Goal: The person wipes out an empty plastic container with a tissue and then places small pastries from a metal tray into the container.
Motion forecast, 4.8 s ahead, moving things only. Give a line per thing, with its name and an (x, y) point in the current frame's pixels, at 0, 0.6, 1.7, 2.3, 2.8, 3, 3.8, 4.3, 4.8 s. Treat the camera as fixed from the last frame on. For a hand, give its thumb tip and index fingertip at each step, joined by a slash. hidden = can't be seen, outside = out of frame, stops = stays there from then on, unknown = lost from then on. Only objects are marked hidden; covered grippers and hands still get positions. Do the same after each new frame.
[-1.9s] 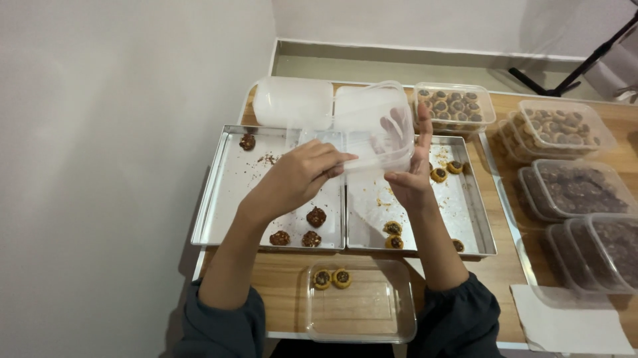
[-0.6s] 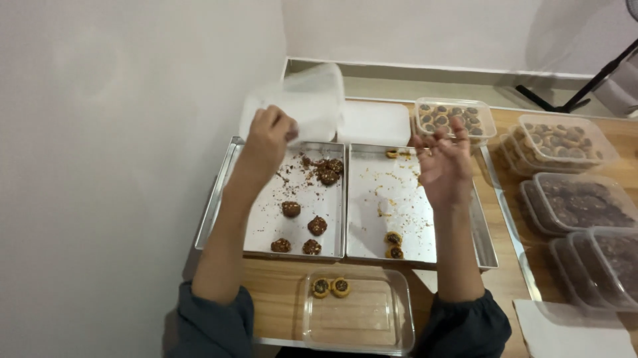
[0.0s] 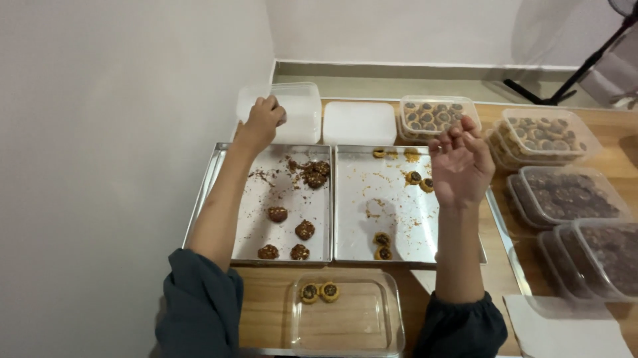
nested clear plastic containers: (280, 110) (285, 113) (275, 139) stops
left hand: (283, 121)/(282, 119) (281, 124)/(282, 120) (159, 333)/(158, 339) (215, 299)/(211, 299) (230, 302)/(232, 314) (233, 299)/(231, 302) (230, 299)/(231, 308) (231, 302)/(229, 302) (232, 302)/(231, 301)
right hand: (466, 137)/(465, 118) (457, 138)/(458, 121) (435, 303)/(446, 295) (460, 338)/(468, 330) (456, 333)/(454, 325) (447, 332)/(453, 328) (449, 335)/(459, 328) (446, 314)/(457, 304) (391, 265)/(412, 251)

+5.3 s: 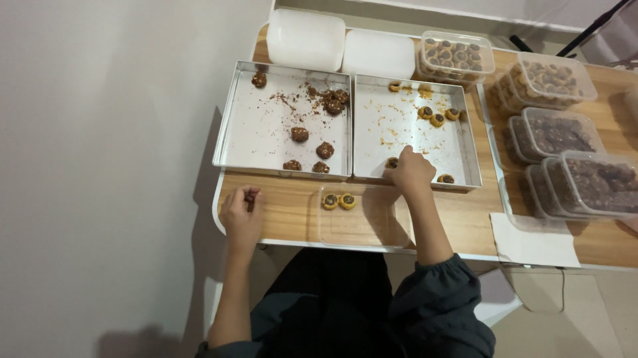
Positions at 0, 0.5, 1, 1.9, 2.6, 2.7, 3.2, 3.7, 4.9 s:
yellow pastry with chocolate center: (396, 178) (396, 184) (368, 201) stops
yellow pastry with chocolate center: (446, 179) (446, 179) (446, 179) hidden (445, 177) (443, 177) (420, 185) (395, 194) hidden
right hand: (387, 174)/(405, 161) (381, 193)/(402, 164) (360, 209)/(374, 180) (417, 187)/(437, 167) (441, 173)/(464, 171) (437, 176)/(462, 172) (439, 172)/(462, 160) (382, 205)/(395, 176) (372, 213)/(366, 181)

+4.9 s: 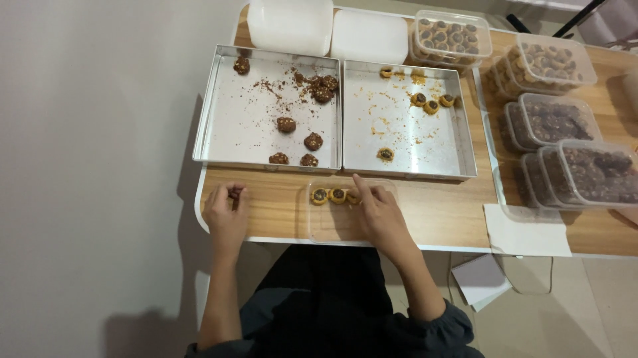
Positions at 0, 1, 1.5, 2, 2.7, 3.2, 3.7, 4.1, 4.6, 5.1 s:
yellow pastry with chocolate center: (431, 106) (431, 106) (434, 106) (430, 107) (321, 215) stops
right hand: (362, 208)/(355, 175) (429, 114)/(447, 98) (425, 109)/(443, 99) (420, 110)/(444, 96) (325, 234)/(325, 188) (322, 235)/(322, 192) (402, 161)/(408, 135) (397, 152)/(407, 128) (417, 101)/(431, 89) (412, 108)/(431, 90)

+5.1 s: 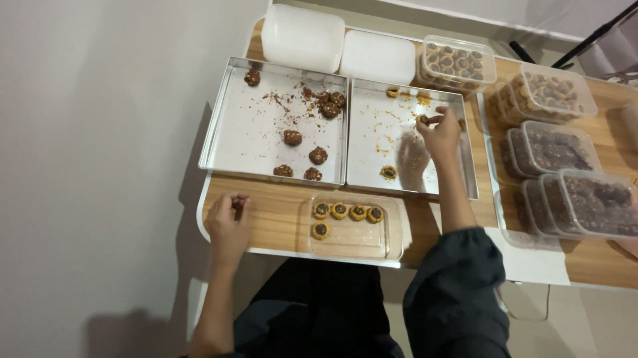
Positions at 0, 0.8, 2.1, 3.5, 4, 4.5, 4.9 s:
yellow pastry with chocolate center: (423, 121) (343, 230) stops
yellow pastry with chocolate center: (448, 124) (448, 124) (452, 124) (377, 223) (357, 235) (358, 235) (364, 235)
right hand: (416, 127)/(435, 110) (338, 244)/(348, 210) (448, 132)/(459, 124) (376, 241)/(386, 192) (355, 252)/(367, 205) (360, 249)/(373, 208) (412, 252)/(420, 233)

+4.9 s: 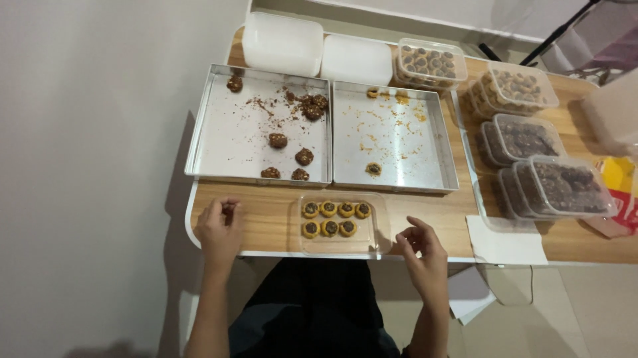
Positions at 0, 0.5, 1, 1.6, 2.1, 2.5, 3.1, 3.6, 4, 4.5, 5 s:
clear container with pastries: (344, 223) (341, 222) (361, 222) (565, 289) (600, 269) (596, 245) (589, 232) (612, 242) stops
yellow pastry with chocolate center: (346, 209) (346, 209) (346, 209) (575, 282) (612, 272) hidden hidden hidden hidden hidden hidden
yellow pastry with chocolate center: (363, 210) (363, 210) (363, 210) (595, 295) (625, 286) hidden hidden hidden hidden hidden hidden
yellow pastry with chocolate center: (310, 229) (310, 229) (310, 229) (530, 267) (580, 240) hidden hidden hidden hidden hidden hidden
yellow pastry with chocolate center: (329, 228) (329, 228) (329, 228) (548, 282) (590, 257) hidden hidden hidden hidden hidden hidden
yellow pastry with chocolate center: (347, 228) (347, 228) (347, 228) (571, 295) (603, 273) hidden hidden hidden hidden hidden hidden
left hand: (236, 205)/(235, 205) (236, 204)/(234, 205) (236, 205)/(234, 204) (236, 203)/(233, 202) (235, 202)/(233, 200) (235, 201)/(234, 199) (237, 198)/(235, 199) (262, 86)/(268, 79) (266, 55)/(267, 51) (265, 54)/(269, 52) (260, 49)/(267, 51)
right hand: (400, 237)/(407, 219) (386, 235)/(383, 232) (413, 242)/(404, 236) (617, 342)/(605, 337) (622, 319)/(611, 312) (597, 288)/(600, 286) (593, 242)/(578, 251) (487, 261)/(512, 258) (431, 242)/(457, 231) (430, 238)/(452, 227) (430, 235)/(443, 227)

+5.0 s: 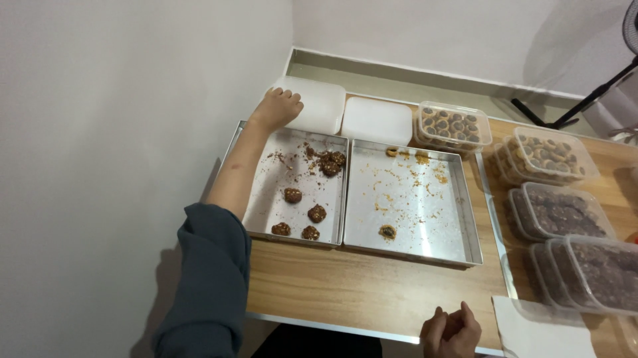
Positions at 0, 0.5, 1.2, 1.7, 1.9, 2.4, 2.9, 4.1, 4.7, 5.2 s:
empty clear plastic container: (310, 101) (309, 95) (400, 271) (386, 326) (380, 333) (336, 337) (318, 320) (316, 325) (318, 321) (317, 327)
white tissue: (542, 329) (542, 329) (542, 329) (542, 329) (542, 329) (542, 329) (542, 329) (529, 346) (502, 327) (499, 332)
left hand: (285, 108)/(291, 110) (284, 98)/(290, 105) (349, 290)/(354, 276) (340, 341)/(327, 315) outside/(320, 285) (296, 355)/(326, 276) (297, 294)/(331, 273) (300, 288)/(333, 279) (287, 299)/(329, 270) (301, 290)/(334, 280)
right hand: (443, 310)/(458, 302) (441, 314)/(466, 304) (421, 344)/(439, 309) outside/(420, 339) outside/(414, 341) outside/(366, 336) (545, 349)/(569, 357) (569, 348)/outside (481, 347)/(503, 316) outside/(508, 321)

